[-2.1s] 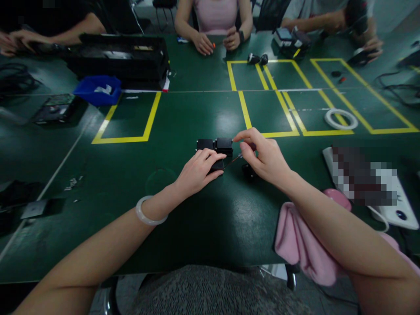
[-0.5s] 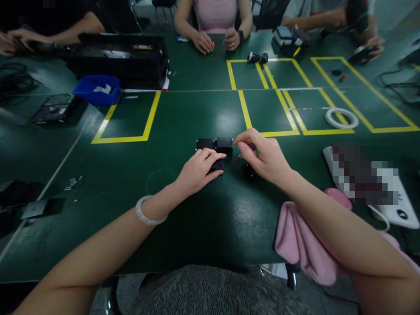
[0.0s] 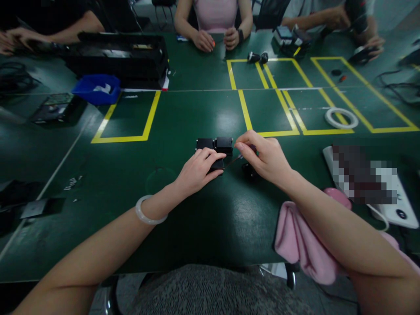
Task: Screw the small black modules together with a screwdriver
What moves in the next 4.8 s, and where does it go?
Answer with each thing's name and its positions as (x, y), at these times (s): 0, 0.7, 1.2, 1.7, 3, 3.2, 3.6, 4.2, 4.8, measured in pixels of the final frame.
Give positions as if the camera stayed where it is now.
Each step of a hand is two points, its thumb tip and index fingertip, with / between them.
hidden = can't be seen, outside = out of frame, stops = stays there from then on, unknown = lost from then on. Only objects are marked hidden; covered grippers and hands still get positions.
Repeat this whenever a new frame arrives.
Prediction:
right hand: (236, 145)/(235, 147) (240, 144)/(234, 144) (238, 145)/(234, 146) (240, 145)/(233, 144) (240, 143)/(236, 141) (239, 140)/(239, 137) (237, 140)/(242, 135) (238, 139)/(242, 137) (238, 136)/(242, 142)

